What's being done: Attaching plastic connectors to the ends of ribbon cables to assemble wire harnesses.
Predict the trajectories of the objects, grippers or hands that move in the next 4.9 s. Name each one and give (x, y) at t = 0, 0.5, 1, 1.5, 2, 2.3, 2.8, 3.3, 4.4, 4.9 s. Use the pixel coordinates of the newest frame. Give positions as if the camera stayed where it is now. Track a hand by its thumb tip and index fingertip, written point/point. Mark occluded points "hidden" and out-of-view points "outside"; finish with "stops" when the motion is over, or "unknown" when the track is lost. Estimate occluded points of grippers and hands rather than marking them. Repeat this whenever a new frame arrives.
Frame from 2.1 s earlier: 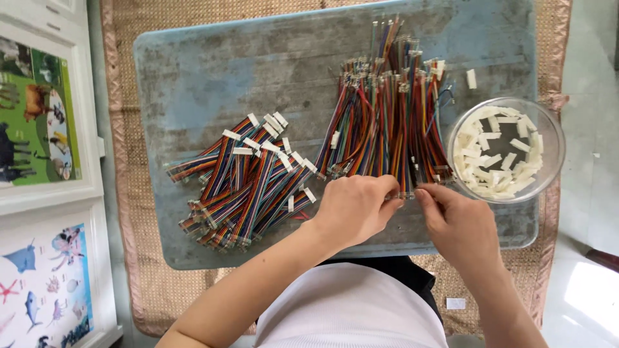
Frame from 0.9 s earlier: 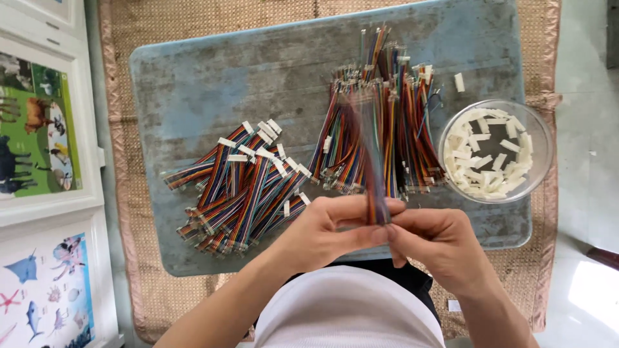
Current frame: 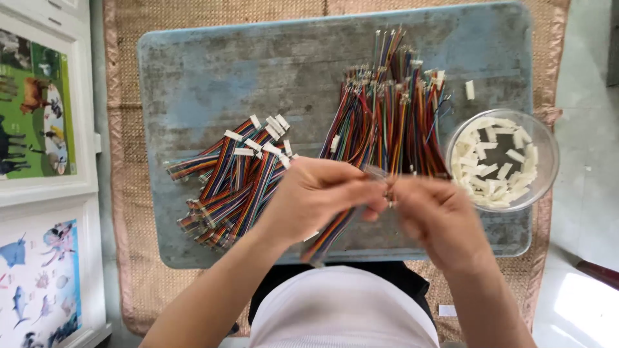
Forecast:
rainbow ribbon cable: (340, 220) (370, 189) (354, 212) (351, 211) (348, 214) (343, 216) (314, 228) (319, 223) (317, 227) (314, 227)
white plastic connector: hidden hidden (381, 200) (372, 207) (365, 202) (364, 212) (367, 216) (366, 215) (366, 223) (368, 215)
left hand: (377, 193)/(384, 194) (374, 197)/(381, 200) (363, 225)/(363, 237) (357, 220)/(359, 231) (359, 224)/(364, 227) (354, 230)/(354, 240) (349, 231)/(348, 238) (348, 224)/(350, 231) (347, 231)/(347, 238) (348, 226)/(351, 232)
right hand: (402, 191)/(389, 213) (401, 171)/(367, 179) (391, 178)/(375, 163) (387, 197)/(367, 169) (369, 207)/(358, 190) (369, 222)/(360, 204) (376, 222)/(364, 207) (377, 218)/(363, 206) (372, 226)/(361, 213) (376, 221)/(365, 202)

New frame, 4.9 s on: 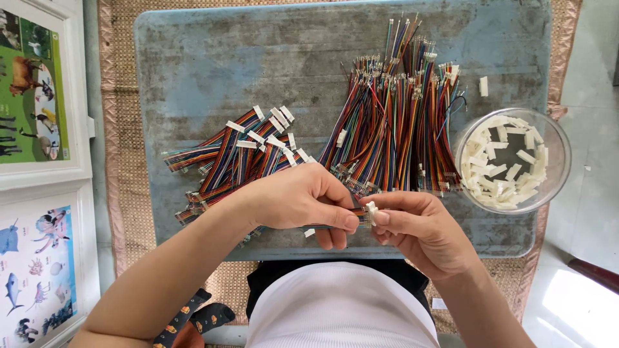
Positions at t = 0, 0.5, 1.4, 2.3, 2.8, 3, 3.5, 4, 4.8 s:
rainbow ribbon cable: (317, 225) (316, 226) (315, 230) (316, 229) (319, 221) (320, 222) (319, 212) (326, 217) (322, 220)
left hand: (352, 225)/(356, 231) (350, 227)/(352, 234) (350, 232)/(355, 236) (355, 230)/(359, 233) (351, 222)/(357, 228) (354, 224)/(358, 228) (352, 218)/(354, 224) (353, 199)/(348, 214) (350, 220)/(334, 237)
right hand: (380, 219)/(369, 199) (379, 222)/(368, 205) (376, 227)/(365, 211) (376, 221)/(366, 218) (376, 219)/(366, 206) (371, 222)/(366, 206) (361, 217)/(364, 206) (370, 213)/(367, 206) (362, 220)/(361, 214)

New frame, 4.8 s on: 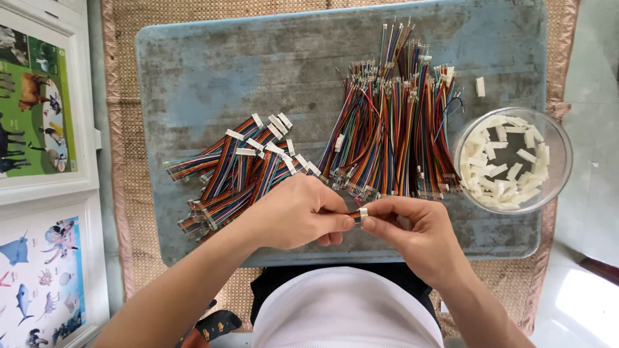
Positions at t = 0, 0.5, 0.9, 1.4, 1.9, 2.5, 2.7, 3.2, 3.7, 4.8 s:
large bundle of rainbow ribbon cables: (393, 125) (393, 125) (393, 125) (393, 125) (393, 125) (393, 125) (400, 128) (414, 127) (409, 121) (417, 122)
rainbow ribbon cable: (324, 224) (327, 210) (317, 210) (232, 203) stops
white plastic connector: (364, 216) (359, 205) (346, 203) hidden hidden hidden (283, 189) stops
white plastic connector: (339, 142) (339, 142) (339, 142) (340, 141) (365, 180) hidden hidden hidden hidden hidden
handful of white plastic connectors: hidden hidden hidden hidden (390, 230) (416, 221) (465, 217) hidden hidden hidden
left hand: (350, 224)/(336, 241) (337, 214)/(334, 225) (338, 211)/(332, 226) (329, 161)/(336, 142) (367, 200)/(363, 175) (370, 161)/(354, 117) (413, 173)/(357, 99) (403, 169)/(369, 82) (384, 147)/(361, 87) (405, 224)/(404, 185)
right hand: (363, 223)/(362, 217) (361, 209)/(361, 200) (352, 209)/(348, 201) (311, 240)/(309, 231) (376, 203)/(361, 207) (416, 200)/(413, 220) (459, 197)/(456, 198) (458, 186)/(450, 162) (426, 189)/(407, 188) (401, 217)/(390, 217)

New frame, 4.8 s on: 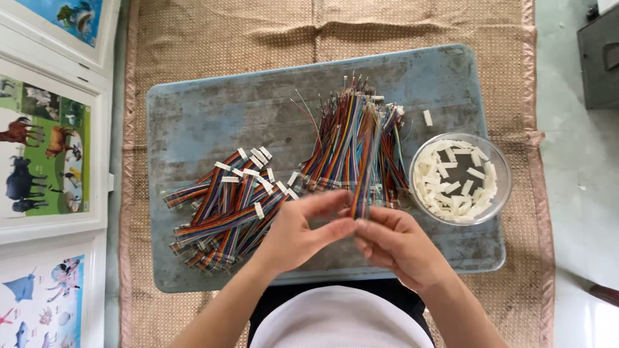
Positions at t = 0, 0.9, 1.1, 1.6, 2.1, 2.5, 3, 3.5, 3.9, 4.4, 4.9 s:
rainbow ribbon cable: (366, 169) (324, 200) (322, 222) (314, 250) (312, 243) (332, 201) (336, 224) (335, 227) (296, 237) stops
white plastic connector: hidden hidden hidden hidden hidden (363, 203) (349, 224) (347, 224) (352, 230) stops
left hand: (352, 227)/(354, 196) (319, 161)/(334, 158) (342, 189)/(356, 182) (364, 224)/(360, 236) (353, 218)/(355, 224) (340, 212)/(348, 217) (346, 237)/(349, 247) (345, 239)/(343, 252) (339, 240)/(334, 253) (340, 237)/(330, 252) (339, 238)/(330, 249)
right hand: (356, 225)/(349, 226) (335, 259)/(324, 265) (354, 244)/(342, 244) (360, 201)/(346, 200) (359, 201)/(350, 197) (368, 211)/(355, 188) (355, 234)/(346, 226) (356, 238)/(346, 229) (359, 235)/(348, 226) stops

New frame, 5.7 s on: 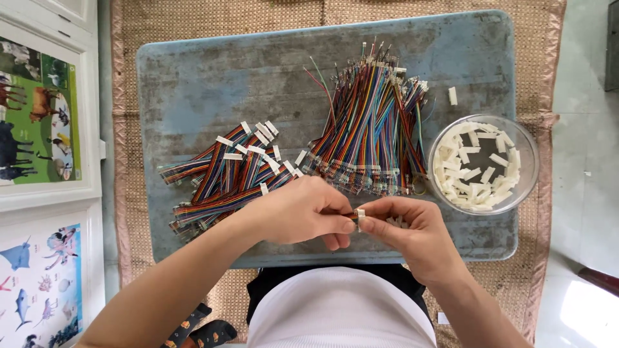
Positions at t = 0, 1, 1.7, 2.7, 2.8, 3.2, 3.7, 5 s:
rainbow ribbon cable: (324, 222) (316, 201) (234, 186) stops
rainbow ribbon cable: hidden hidden (357, 140) (351, 156) (337, 167) (338, 227) (335, 229) (339, 236)
white plastic connector: (361, 219) (329, 199) hidden (281, 174) stops
left hand: (350, 225)/(355, 235) (319, 205)/(311, 218) (360, 164)/(335, 158) (362, 174)/(374, 169) (344, 152)/(360, 155) (381, 196)/(380, 207) (374, 203)/(373, 214) (359, 253)/(362, 258)
right hand: (357, 218)/(358, 208) (343, 212)/(341, 200) (377, 169)/(368, 152) (356, 219)/(362, 232) (352, 226)/(349, 234) (402, 176)/(375, 172) (390, 180)/(363, 179) (369, 229)/(359, 227)

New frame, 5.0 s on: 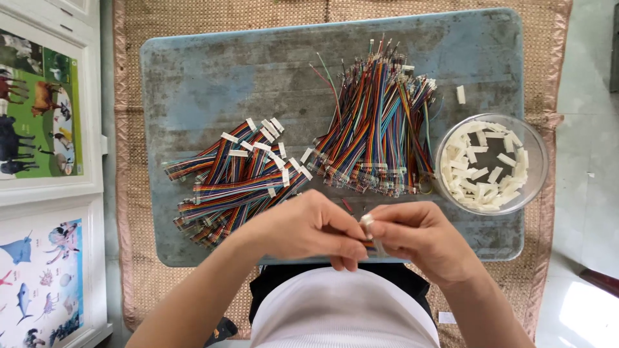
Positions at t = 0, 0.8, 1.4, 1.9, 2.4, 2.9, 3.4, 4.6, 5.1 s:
rainbow ribbon cable: (343, 237) (325, 227) (321, 224) (323, 226) (325, 220) (328, 221) (328, 206) (248, 202) hidden
rainbow ribbon cable: hidden hidden hidden hidden hidden hidden hidden (371, 135) (335, 173)
white plastic connector: (367, 224) (374, 218) (370, 214) (369, 221) (359, 216) (358, 218) (359, 203) (290, 180) hidden
left hand: (363, 254)/(366, 259) (355, 229)/(356, 235) (352, 225)/(354, 231) (352, 230)/(356, 235) (352, 223)/(354, 231) (341, 225)/(344, 235) (348, 210)/(343, 223) (375, 192)/(389, 180) (329, 129)/(347, 125)
right hand: (373, 230)/(363, 228) (384, 222)/(372, 207) (376, 220)/(371, 204) (372, 225)/(370, 210) (358, 220)/(359, 210) (356, 222)/(355, 214) (360, 205)/(362, 198) (371, 200)/(364, 198) (355, 227)/(345, 236)

